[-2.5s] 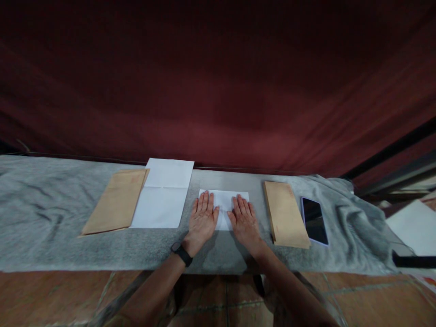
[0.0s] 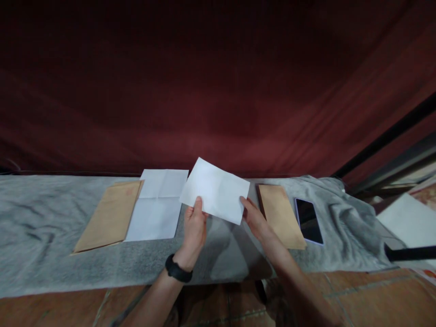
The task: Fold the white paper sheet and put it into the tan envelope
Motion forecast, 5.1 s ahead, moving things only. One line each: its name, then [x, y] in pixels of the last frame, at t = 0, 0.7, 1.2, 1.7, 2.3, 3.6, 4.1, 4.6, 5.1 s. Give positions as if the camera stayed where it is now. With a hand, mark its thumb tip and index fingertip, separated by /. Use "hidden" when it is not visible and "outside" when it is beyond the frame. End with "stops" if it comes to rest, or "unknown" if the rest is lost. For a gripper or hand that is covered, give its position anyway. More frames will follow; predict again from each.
folded white paper sheet: [216, 190] [220, 221] stops
right hand: [242, 200]/[237, 197] [242, 217]/[241, 209] [239, 212]/[240, 202] [222, 220]/[223, 207] [228, 218]/[233, 204] [234, 219]/[242, 203] [213, 244]/[216, 221] [219, 242]/[226, 220] [230, 237]/[238, 217]

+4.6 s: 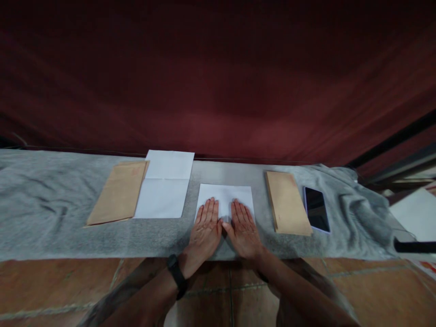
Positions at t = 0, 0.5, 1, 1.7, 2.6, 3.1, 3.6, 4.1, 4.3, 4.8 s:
left hand: [217, 221]/[217, 202] [213, 220]/[207, 202] [211, 219]/[204, 203] [220, 236]/[220, 216] [226, 216]/[226, 199] [217, 212]/[211, 196] [221, 203]/[219, 190] [222, 200]/[220, 187] [219, 200]/[214, 187] [213, 201]/[204, 188]
right hand: [224, 225]/[232, 204] [235, 220]/[244, 202] [239, 218]/[248, 202] [228, 236]/[235, 215] [226, 213]/[228, 198] [234, 211]/[242, 196] [234, 200]/[237, 190] [228, 198]/[231, 188] [231, 199]/[236, 187] [239, 199]/[248, 187]

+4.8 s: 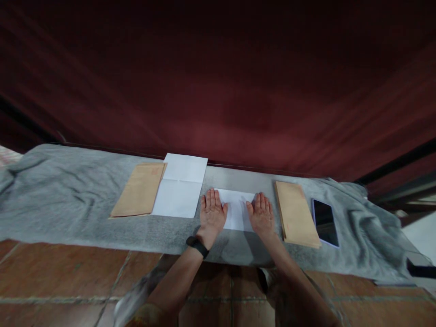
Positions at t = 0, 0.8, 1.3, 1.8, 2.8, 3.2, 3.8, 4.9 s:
left hand: [224, 204]/[216, 192] [236, 219]/[237, 204] [233, 211]/[227, 197] [225, 207]/[218, 195] [229, 204]/[224, 192] [223, 207]/[216, 193] [235, 224]/[232, 206] [227, 221]/[222, 205]
right hand: [249, 205]/[258, 194] [240, 213]/[239, 200] [245, 212]/[248, 199] [252, 208]/[260, 197] [243, 206]/[248, 195] [247, 208]/[255, 196] [242, 217]/[244, 201] [246, 221]/[252, 205]

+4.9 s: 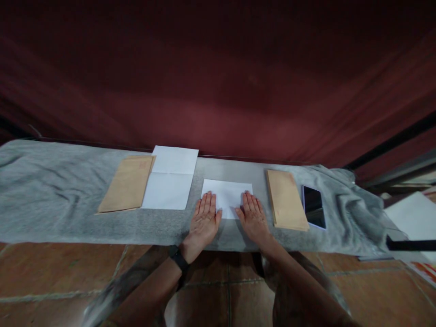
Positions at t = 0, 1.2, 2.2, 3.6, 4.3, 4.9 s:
left hand: [218, 211]/[214, 195] [228, 202]/[230, 187] [222, 199]/[216, 185] [224, 200]/[218, 187] [217, 208]/[234, 197] [215, 210]/[225, 206]
right hand: [238, 210]/[244, 194] [228, 198]/[230, 186] [239, 197]/[246, 185] [248, 194]/[248, 197] [256, 190]/[250, 189] [247, 209]/[241, 204]

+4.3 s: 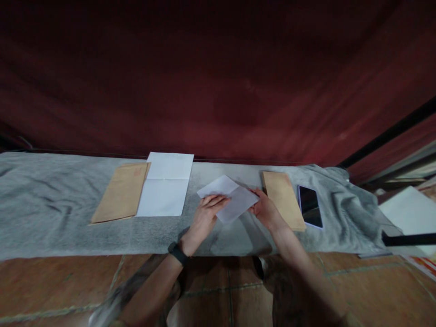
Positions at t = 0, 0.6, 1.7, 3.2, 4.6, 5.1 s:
left hand: [213, 212]/[230, 200] [212, 215]/[222, 210] [207, 208]/[207, 198] [219, 219]/[222, 201] [211, 214]/[204, 199] [224, 215]/[227, 198]
right hand: [251, 192]/[246, 192] [244, 212]/[237, 207] [238, 206]/[237, 206] [218, 219]/[218, 202] [231, 217]/[240, 201] [220, 206]/[222, 194]

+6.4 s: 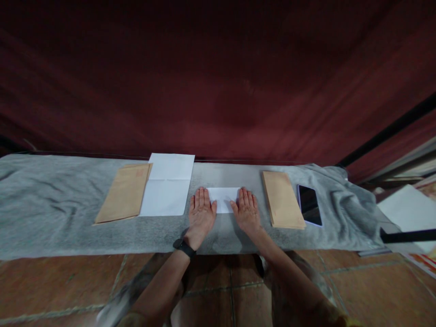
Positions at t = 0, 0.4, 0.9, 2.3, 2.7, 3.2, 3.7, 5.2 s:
left hand: [213, 203]/[205, 191] [215, 203]/[210, 189] [222, 204]/[223, 192] [215, 206]/[209, 192] [220, 217]/[221, 201] [218, 216]/[211, 201] [216, 213]/[210, 197] [218, 203]/[210, 190]
right hand: [233, 203]/[241, 191] [236, 202]/[242, 190] [224, 200]/[224, 190] [235, 203]/[241, 190] [224, 216]/[226, 200] [231, 215]/[237, 199] [237, 211]/[242, 197] [231, 200]/[236, 188]

